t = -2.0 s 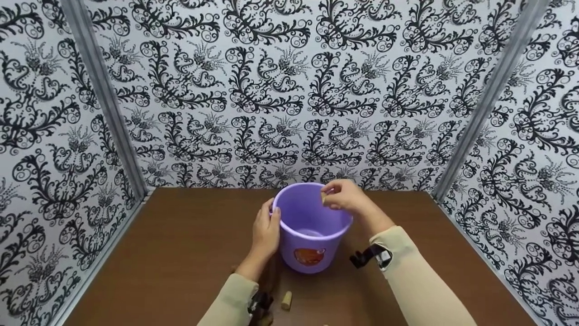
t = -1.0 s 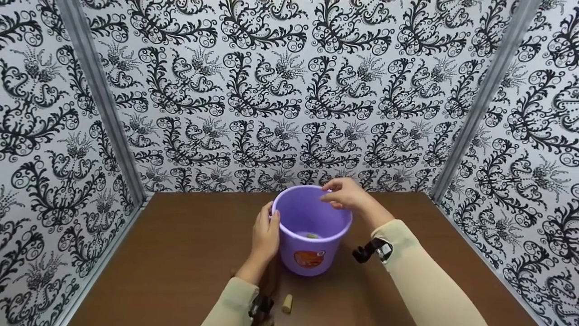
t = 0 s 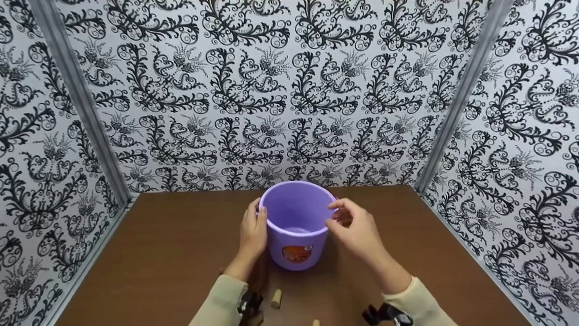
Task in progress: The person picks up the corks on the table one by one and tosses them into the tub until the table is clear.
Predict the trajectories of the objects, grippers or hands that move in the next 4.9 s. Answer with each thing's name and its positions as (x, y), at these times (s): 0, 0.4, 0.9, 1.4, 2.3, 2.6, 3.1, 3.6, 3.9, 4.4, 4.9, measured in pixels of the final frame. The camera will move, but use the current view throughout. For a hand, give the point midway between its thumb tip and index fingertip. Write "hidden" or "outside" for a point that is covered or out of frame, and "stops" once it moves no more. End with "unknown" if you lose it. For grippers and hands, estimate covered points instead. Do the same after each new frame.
light tan cork: (316, 323) (316, 323) (316, 323) (316, 323) (316, 323) (316, 323) outside (312, 325) (314, 316) (311, 298) (321, 269)
right hand: (328, 219) (326, 257) (323, 279) (315, 303) outside outside outside outside (313, 324) (309, 306) (317, 279)

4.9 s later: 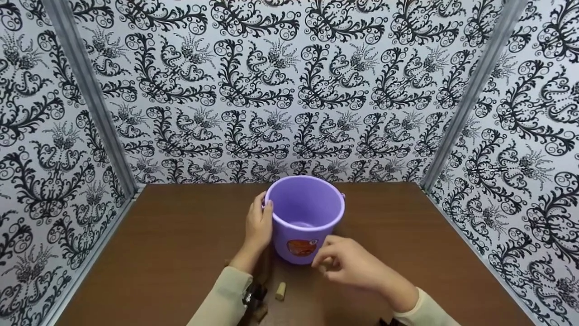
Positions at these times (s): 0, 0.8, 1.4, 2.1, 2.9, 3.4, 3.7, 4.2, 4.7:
light tan cork: (327, 264) (333, 235) (328, 205) (318, 187) hidden hidden hidden hidden hidden
right hand: (322, 273) (327, 243) (325, 212) (316, 191) (323, 179) (353, 186) (342, 189) stops

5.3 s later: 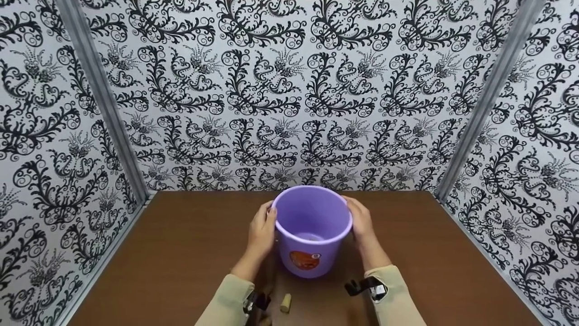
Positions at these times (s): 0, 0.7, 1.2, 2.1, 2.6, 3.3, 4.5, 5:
left hand: (277, 208) (271, 204) (262, 208) (252, 234) (247, 245) (244, 258) (245, 275) (242, 277)

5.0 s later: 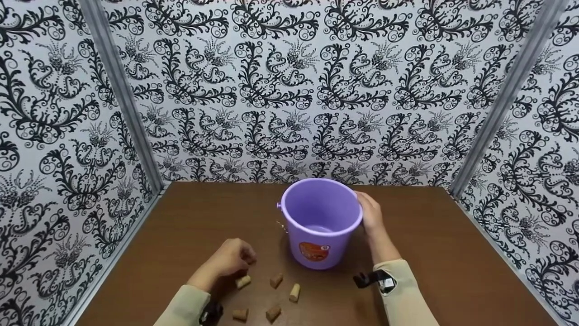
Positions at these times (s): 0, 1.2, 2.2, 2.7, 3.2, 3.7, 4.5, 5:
brown cork: hidden (248, 260) (254, 238) (260, 233) (265, 224) (274, 217) (287, 200) (294, 197)
left hand: (252, 266) (251, 257) (262, 242) (270, 237) (276, 228) (283, 220) (296, 205) (302, 202)

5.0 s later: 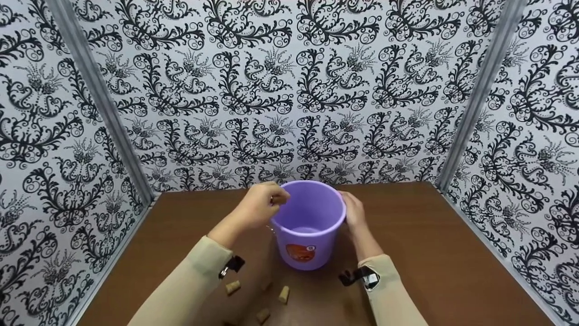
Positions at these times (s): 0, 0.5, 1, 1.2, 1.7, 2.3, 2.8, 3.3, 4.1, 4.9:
brown cork: (275, 200) (291, 196) (298, 197) (303, 198) (301, 196) hidden hidden hidden hidden hidden
left hand: (284, 205) (298, 201) (303, 201) (308, 203) (308, 200) (306, 197) (296, 198) (291, 207) (282, 229) (268, 247)

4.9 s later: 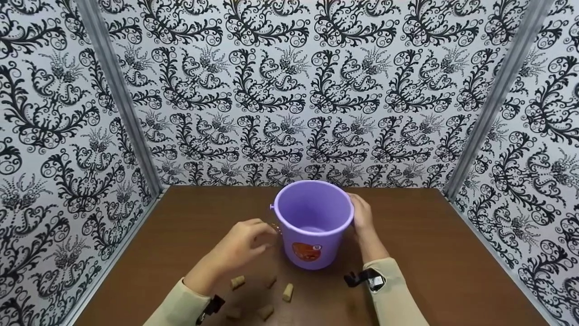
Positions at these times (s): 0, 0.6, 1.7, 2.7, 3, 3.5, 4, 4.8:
left hand: (275, 243) (269, 253) (256, 264) (250, 277) (248, 282) (246, 286) (243, 285) (247, 282)

